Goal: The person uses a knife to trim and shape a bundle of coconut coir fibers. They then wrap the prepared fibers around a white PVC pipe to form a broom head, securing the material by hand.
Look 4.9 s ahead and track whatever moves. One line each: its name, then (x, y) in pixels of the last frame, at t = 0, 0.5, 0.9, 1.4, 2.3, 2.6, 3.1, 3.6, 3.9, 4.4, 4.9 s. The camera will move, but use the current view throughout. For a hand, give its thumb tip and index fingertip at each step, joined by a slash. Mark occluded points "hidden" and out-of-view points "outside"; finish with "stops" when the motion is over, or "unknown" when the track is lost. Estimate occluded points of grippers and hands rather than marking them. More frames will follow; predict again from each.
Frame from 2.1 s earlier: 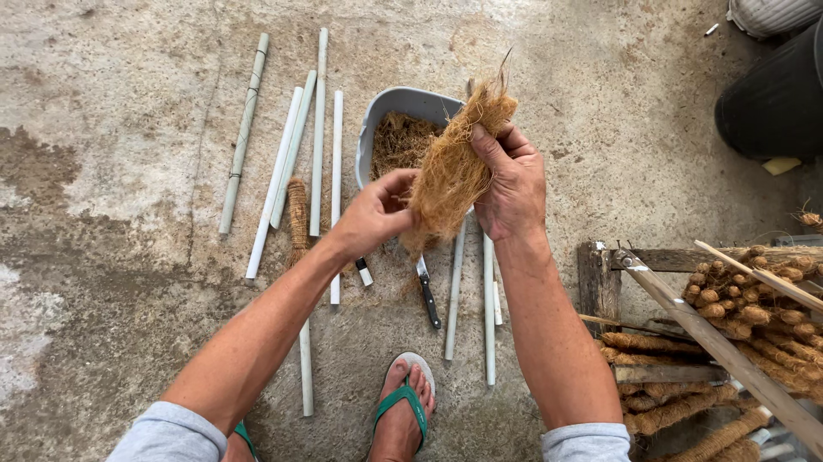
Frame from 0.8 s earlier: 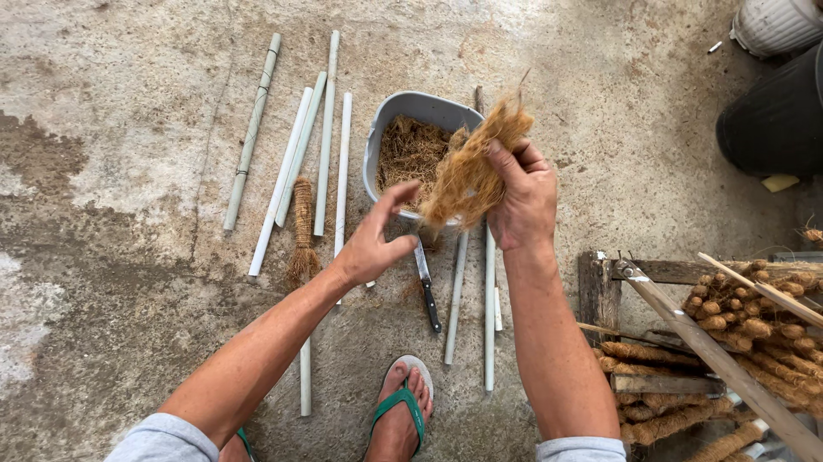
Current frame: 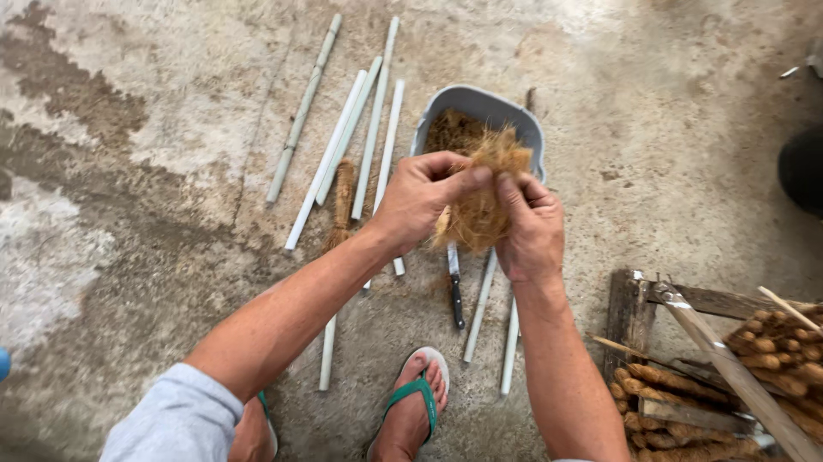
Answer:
loose clump of coconut coir: (482, 195) (477, 196) (464, 196) (556, 244) (396, 309) (395, 319) (397, 316) (400, 298) (390, 295) (384, 272) (383, 265)
PVC pipe partly wrapped in coir: (336, 259) (336, 259) (336, 259) (336, 259) (346, 275) (351, 270) (366, 247) (379, 246) (375, 239) (373, 227) (373, 223)
left hand: (480, 175)/(485, 176) (476, 197)/(481, 178) (464, 184)/(470, 179) (361, 230)/(330, 212) (349, 251)/(346, 255) (348, 252)/(343, 259) (358, 255)/(353, 259) (379, 254)/(371, 263) (375, 250)/(372, 250) (368, 245)/(371, 249) (368, 246)/(373, 248)
right hand: (509, 181)/(499, 172) (507, 153)/(493, 171) (493, 183)/(516, 159) (610, 216)/(594, 223) (404, 282)/(397, 274) (381, 293)/(378, 299) (381, 286)/(382, 290) (398, 268)/(408, 259) (393, 271)/(405, 272) (391, 259)/(398, 257) (377, 263)/(395, 250)

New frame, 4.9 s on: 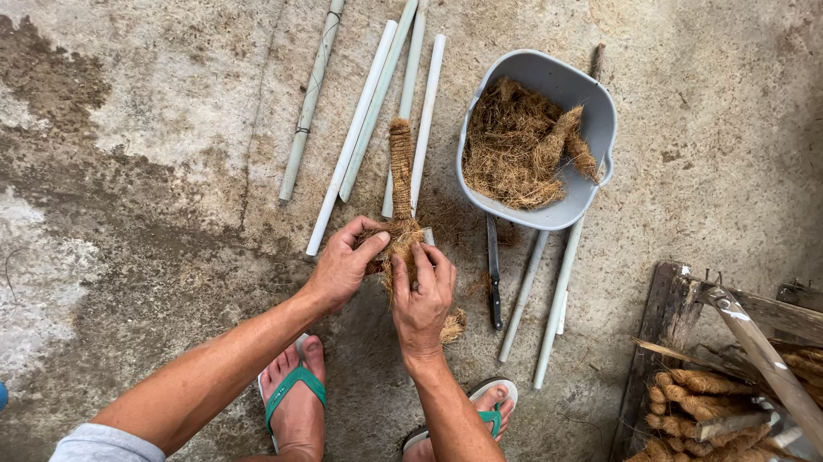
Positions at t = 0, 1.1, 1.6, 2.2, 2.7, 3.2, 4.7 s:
loose clump of coconut coir: (401, 261) (395, 258) (394, 260) (404, 263) (409, 266) (400, 265) (392, 297)
left hand: (384, 237)/(388, 236) (380, 238)/(385, 241) (384, 242)/(387, 243) (382, 248)/(393, 247) (394, 296)/(389, 277) (385, 271)/(395, 270) (388, 242)/(403, 238)
right hand: (396, 260)/(415, 243) (396, 263)/(408, 238) (393, 261)/(411, 239) (400, 257)/(414, 239) (405, 259)/(408, 248) (398, 256)/(407, 237) (404, 243)/(418, 231)

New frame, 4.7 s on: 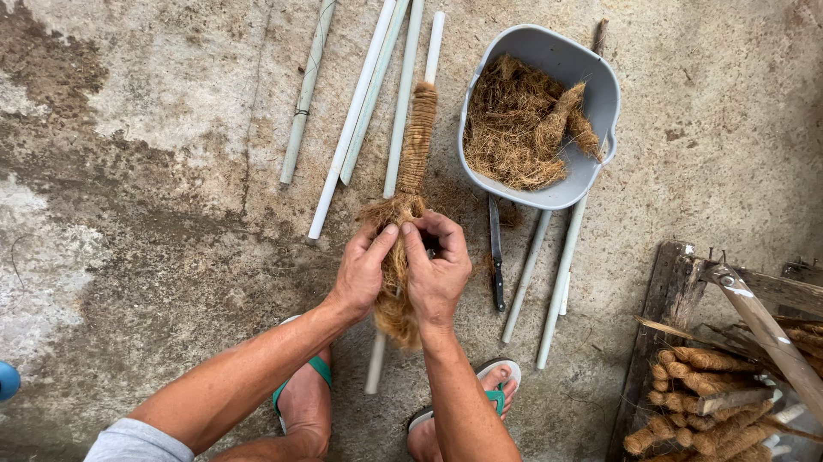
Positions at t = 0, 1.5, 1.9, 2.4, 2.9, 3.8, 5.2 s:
loose clump of coconut coir: (396, 282) (395, 241) (397, 253) (397, 246) (395, 244) (383, 262) (393, 245)
PVC pipe partly wrapped in coir: (403, 225) (387, 193) (378, 182) (372, 162) (390, 163) (391, 181) (405, 198)
left hand: (391, 227)/(407, 222) (387, 196)/(396, 217) (378, 182)/(401, 195) (379, 165)/(391, 197) (396, 172)/(413, 185) (387, 177)/(397, 178) (389, 200)/(408, 196)
right hand: (408, 227)/(422, 216) (383, 265)/(403, 241) (388, 278)/(418, 231) (400, 293)/(420, 249) (409, 244)/(416, 228) (396, 247)/(401, 238) (419, 226)/(423, 215)

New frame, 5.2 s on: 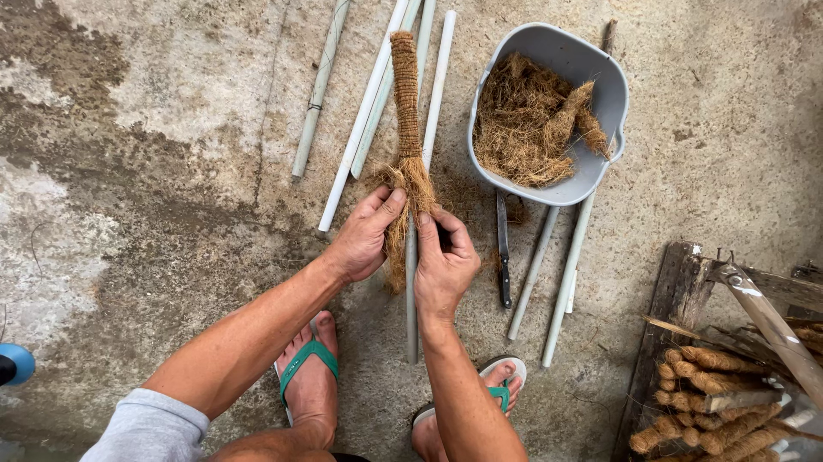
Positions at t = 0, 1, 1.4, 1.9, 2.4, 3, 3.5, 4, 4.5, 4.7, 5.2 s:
loose clump of coconut coir: (399, 237) (406, 221) (403, 232) (410, 237) (409, 238) (404, 239) (402, 236) (416, 246) (418, 249) (417, 243) (404, 218)
PVC pipe partly wrapped in coir: (411, 193) (408, 186) (409, 191) (412, 199) (414, 202) (417, 203) (414, 199) (425, 206) (428, 202) (422, 197) (394, 177)
left hand: (396, 194)/(413, 191) (403, 198)/(413, 187) (402, 198)/(414, 189) (409, 205)/(417, 195) (410, 207)/(421, 196) (410, 212)/(421, 205) (409, 211)/(422, 204) (425, 223)/(429, 224) (423, 218)/(432, 217) (422, 212)/(429, 209) (398, 182)/(405, 179)
right hand: (424, 219)/(428, 209) (405, 229)/(438, 204) (422, 216)/(444, 199) (437, 213)/(447, 203) (432, 228)/(432, 216) (425, 220)/(429, 219) (421, 226)/(425, 213) (427, 215)/(433, 217) (430, 213)/(434, 206) (426, 208)/(430, 197) (391, 246)/(419, 212)

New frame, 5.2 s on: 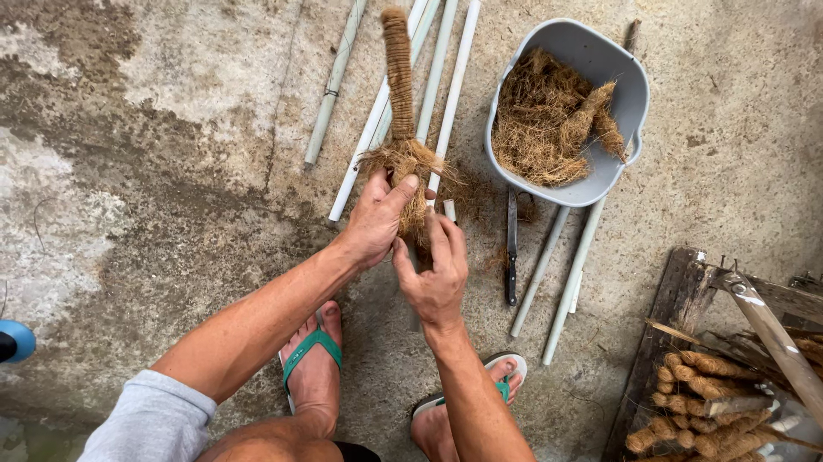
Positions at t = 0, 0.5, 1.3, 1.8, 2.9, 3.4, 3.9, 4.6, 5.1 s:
loose clump of coconut coir: (414, 216) (408, 209) (437, 217) (438, 215) (446, 221) stops
PVC pipe partly wrapped in coir: (406, 173) (400, 164) (466, 194) (467, 195) (481, 208) (482, 207) (476, 210) stops
left hand: (410, 178)/(416, 176) (409, 172)/(417, 182) (453, 233)/(463, 225) (453, 229)/(461, 208) (457, 236)/(450, 226) (457, 237)/(473, 206) (455, 235)/(468, 207) (448, 234)/(457, 207) (454, 233)/(458, 206)
right hand: (399, 243)/(430, 211) (408, 237)/(421, 211) (462, 243)/(496, 218) (471, 241)/(485, 234) (501, 215)/(498, 196) (475, 227)/(496, 189) (464, 240)/(474, 226) (469, 230)/(476, 212) (484, 223)/(494, 220)

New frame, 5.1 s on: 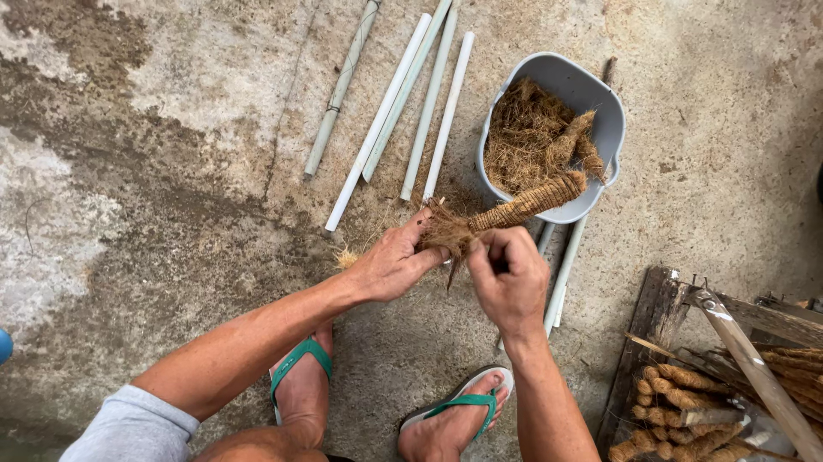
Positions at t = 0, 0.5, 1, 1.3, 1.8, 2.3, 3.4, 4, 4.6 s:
loose clump of coconut coir: (437, 237) (440, 238) (442, 236) (441, 234) (436, 236) (434, 235) (430, 241) (419, 250) (421, 242)
PVC pipe partly wrapped in coir: (463, 228) (463, 230) (464, 227) (464, 226) (461, 228) (460, 231) (453, 227) (445, 225) (447, 223)
left hand: (445, 252)/(449, 228) (443, 254)/(442, 237) (445, 255)/(444, 235) (449, 253)/(447, 233) (439, 253)/(445, 237) (426, 256)/(431, 232) (424, 249)/(430, 224) (442, 246)/(439, 225) (444, 244)/(439, 219)
right hand: (474, 244)/(483, 242) (462, 240)/(474, 226) (463, 240)/(476, 221) (463, 235)/(470, 215) (460, 252)/(462, 232) (448, 272)/(445, 242) (483, 261)/(481, 251) (455, 259)/(459, 248) (442, 263)/(458, 249)

